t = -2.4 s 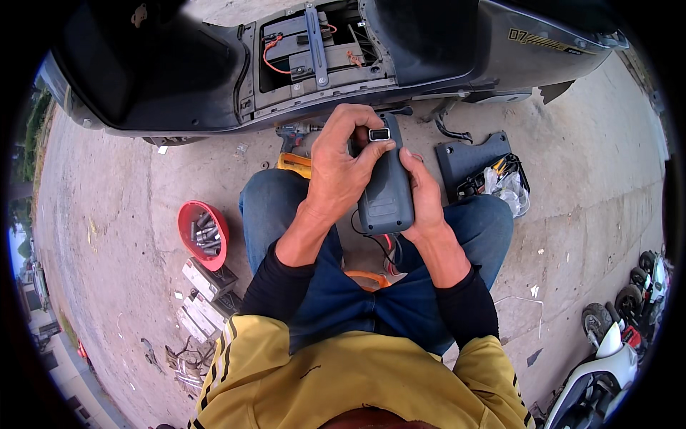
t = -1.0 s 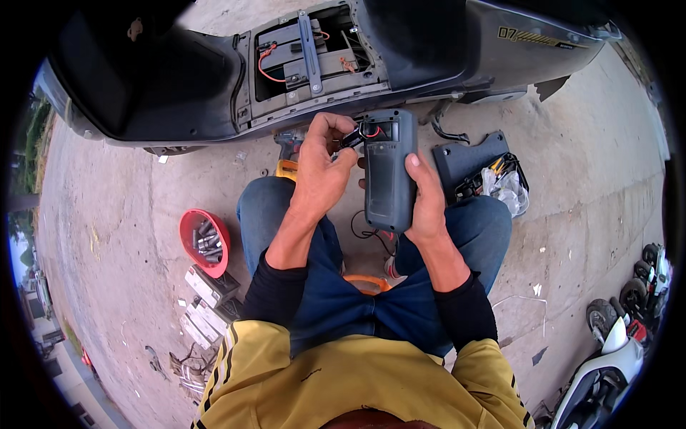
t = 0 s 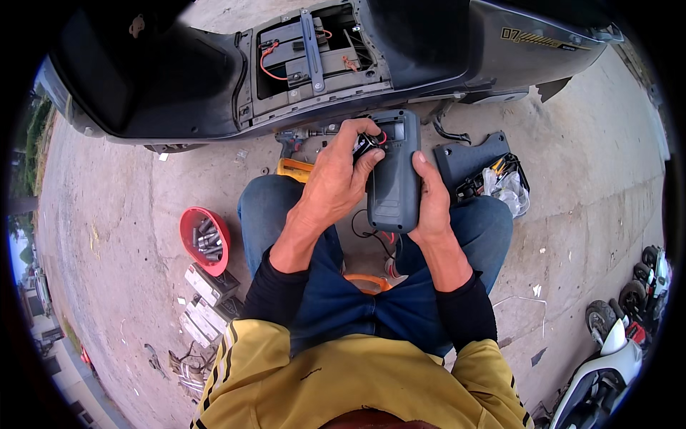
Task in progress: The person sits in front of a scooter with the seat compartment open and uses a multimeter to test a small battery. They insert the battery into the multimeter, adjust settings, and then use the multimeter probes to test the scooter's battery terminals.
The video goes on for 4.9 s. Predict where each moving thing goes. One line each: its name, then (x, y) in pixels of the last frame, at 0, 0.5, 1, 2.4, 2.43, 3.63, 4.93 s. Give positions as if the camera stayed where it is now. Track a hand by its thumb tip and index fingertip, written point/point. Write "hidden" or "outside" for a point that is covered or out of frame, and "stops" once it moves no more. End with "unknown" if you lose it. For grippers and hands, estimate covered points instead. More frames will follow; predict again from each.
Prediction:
black 9V battery: (363, 145) (363, 144) (355, 141) (351, 135) (352, 135) (348, 137) hidden
left hand: (380, 152)/(372, 130) (377, 145)/(374, 128) (372, 142)/(363, 126) (369, 141)/(352, 120) (370, 141)/(353, 120) (359, 136)/(360, 113) (346, 119)/(370, 110)

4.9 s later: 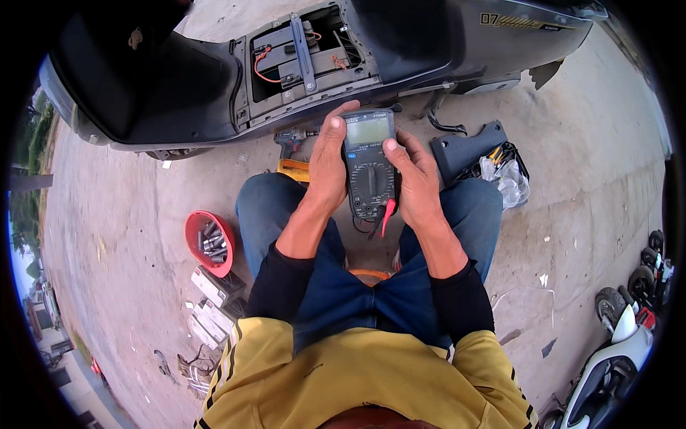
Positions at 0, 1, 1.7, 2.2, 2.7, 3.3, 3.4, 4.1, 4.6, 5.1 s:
dark grey digital multimeter: (371, 164) (366, 167) (350, 147) (355, 147) (349, 151) (348, 152) (347, 151) (350, 147) (351, 145) (382, 216)
left hand: (332, 114)/(357, 105) (344, 130)/(356, 111) (325, 123)/(329, 103) (330, 123)/(335, 103) (320, 121)/(333, 101) (322, 120)/(334, 102) (320, 119)/(331, 101) (325, 119)/(330, 102) (323, 122)/(329, 101) (365, 181)/(369, 147)
right hand: (392, 139)/(380, 129) (392, 136)/(381, 131) (361, 165)/(377, 168) (366, 162)/(379, 172) (361, 185)/(361, 157) (352, 178)/(379, 158) (355, 179)/(383, 162) (357, 166)/(381, 158) (361, 172)/(377, 156) (372, 217)/(407, 164)

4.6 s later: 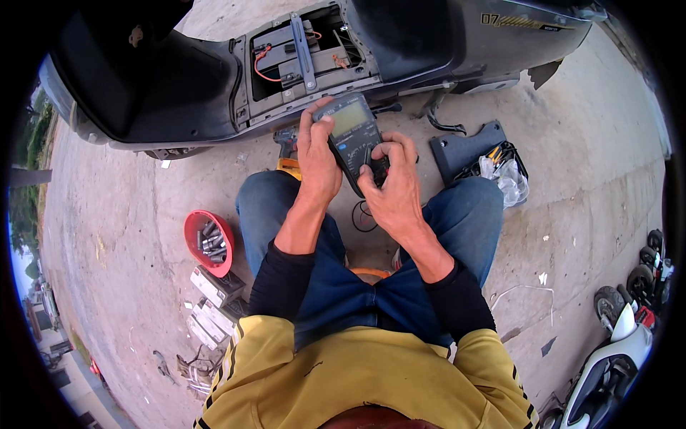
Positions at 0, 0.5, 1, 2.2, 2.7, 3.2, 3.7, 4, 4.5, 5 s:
dark grey digital multimeter: (355, 142) (386, 214) (366, 238) (350, 269) stops
black 9V battery: hidden hidden (344, 202) (336, 210) (332, 213) (334, 215) (332, 223) (333, 225) (327, 214) (325, 213)
left hand: (326, 120)/(332, 98) (368, 178)/(372, 144) (347, 214)/(345, 178) (343, 217)/(337, 193) (342, 221)/(336, 196) (339, 222)/(334, 198) (337, 230)/(333, 209) (338, 233)/(333, 211) (336, 222)/(326, 199) (333, 217)/(327, 199)
right hand: (363, 169)/(380, 154) (375, 215)/(409, 161) (358, 241)/(395, 187) (355, 213)/(348, 192) (352, 212)/(345, 195) (352, 219)/(348, 191) (347, 224)/(349, 207) (354, 222)/(352, 210) (349, 214)/(346, 203) (348, 213)/(349, 208)

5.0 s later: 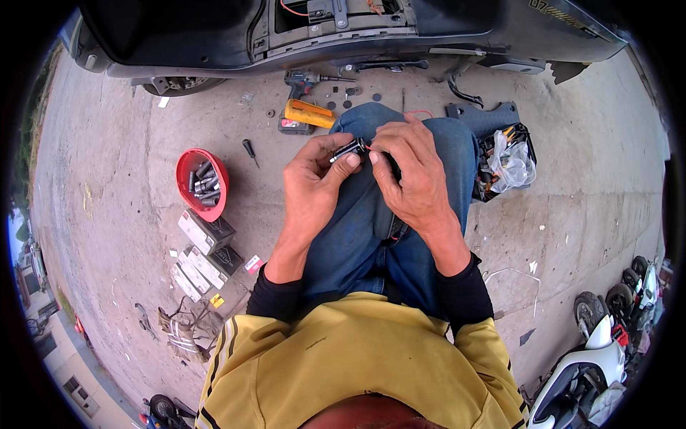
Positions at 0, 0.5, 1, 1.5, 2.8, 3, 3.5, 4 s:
black 9V battery: (346, 151) (346, 151) (386, 178) (411, 197) (405, 195) (402, 198) (405, 199) (423, 185)
left hand: (355, 157)/(349, 138) (360, 162)/(348, 134) (387, 189)/(379, 166) (386, 194)/(388, 181) (388, 185)/(385, 177) (384, 184)/(384, 180) (380, 172)/(384, 170) (374, 169)/(380, 161)
right hand: (375, 153)/(379, 146) (382, 157)/(381, 140) (386, 210)/(402, 168) (401, 206)/(409, 174) (389, 203)/(408, 177) (387, 206)/(406, 182) (383, 213)/(400, 183) (410, 196)/(417, 165)

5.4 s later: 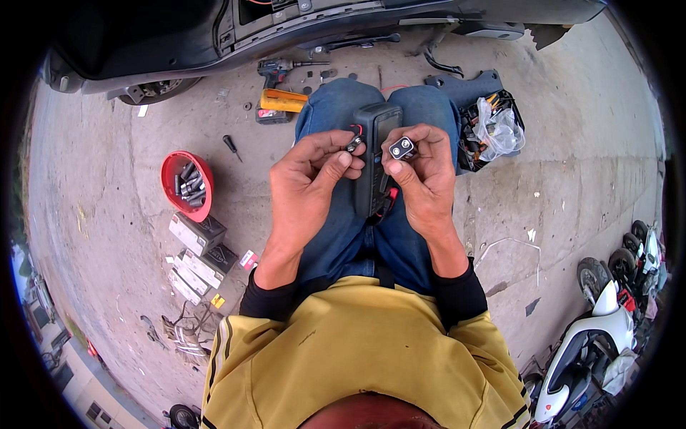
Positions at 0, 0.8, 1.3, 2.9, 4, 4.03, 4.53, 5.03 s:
black 9V battery: (402, 149) (387, 155) (385, 156) (333, 144) (326, 139) (325, 139) (320, 140) (331, 146)
left hand: (348, 153)/(350, 135) (351, 148)/(354, 136) (358, 158)/(357, 143) (337, 155)/(330, 131) (330, 148)/(324, 126) (329, 148)/(323, 126) (324, 150)/(321, 129) (348, 161)/(323, 124)
right hand: (387, 163)/(406, 131) (368, 167)/(386, 138) (368, 166)/(384, 138) (396, 176)/(428, 134) (381, 189)/(384, 171) (382, 190)/(384, 170) (380, 186)/(386, 171) (384, 185)/(389, 171)

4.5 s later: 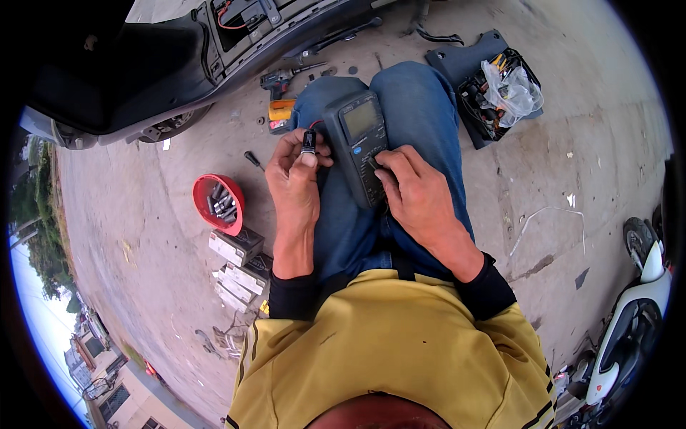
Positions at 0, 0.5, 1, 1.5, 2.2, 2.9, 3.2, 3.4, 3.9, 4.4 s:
dark grey digital multimeter: (360, 148) (363, 149) (364, 149) (357, 148) (364, 132) (364, 132) (366, 148) (364, 145) (373, 147) (369, 150)
black 9V battery: (309, 143) (323, 145) (316, 147) (309, 143) (331, 153) (337, 164) (321, 171) (313, 164) (312, 144) (333, 122)
left hand: (311, 151)/(311, 131) (342, 156)/(310, 126) (331, 155)/(309, 130) (317, 150)/(302, 126) (351, 172)/(313, 134) (330, 167)/(319, 144) (323, 160)/(319, 139) (307, 149)/(306, 128) (316, 149)/(306, 124) (341, 133)/(339, 110)
right hand: (381, 174)/(381, 159) (384, 172)/(384, 158) (403, 164)/(403, 147) (380, 178)/(377, 147) (348, 188)/(347, 146) (346, 190)/(343, 151) (357, 184)/(370, 125) (353, 181)/(377, 108) (388, 160)/(397, 98) (379, 144)/(380, 107)

